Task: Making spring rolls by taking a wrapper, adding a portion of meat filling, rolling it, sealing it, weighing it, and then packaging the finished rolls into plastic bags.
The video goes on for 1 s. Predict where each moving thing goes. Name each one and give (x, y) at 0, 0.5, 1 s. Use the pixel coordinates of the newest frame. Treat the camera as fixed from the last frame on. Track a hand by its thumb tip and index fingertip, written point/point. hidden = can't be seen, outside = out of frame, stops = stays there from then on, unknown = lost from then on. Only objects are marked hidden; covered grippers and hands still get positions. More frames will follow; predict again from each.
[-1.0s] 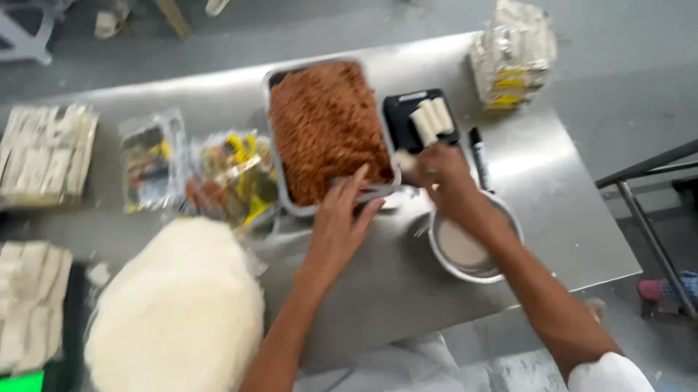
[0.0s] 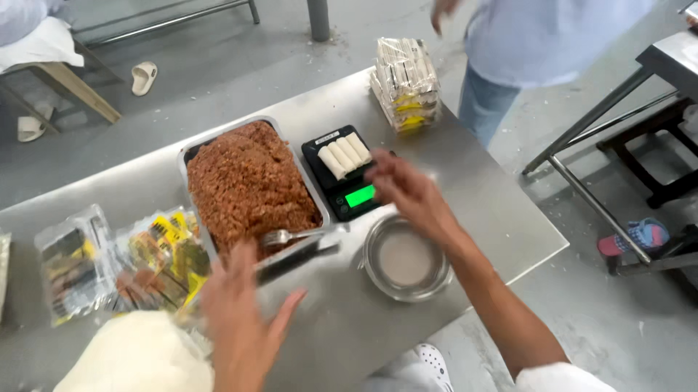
thin round spring roll wrapper: (136, 362) outside outside
left hand: (301, 290)/(250, 246) outside outside
right hand: (375, 185)/(368, 164) (302, 388)/(289, 390) (300, 389)/(286, 383)

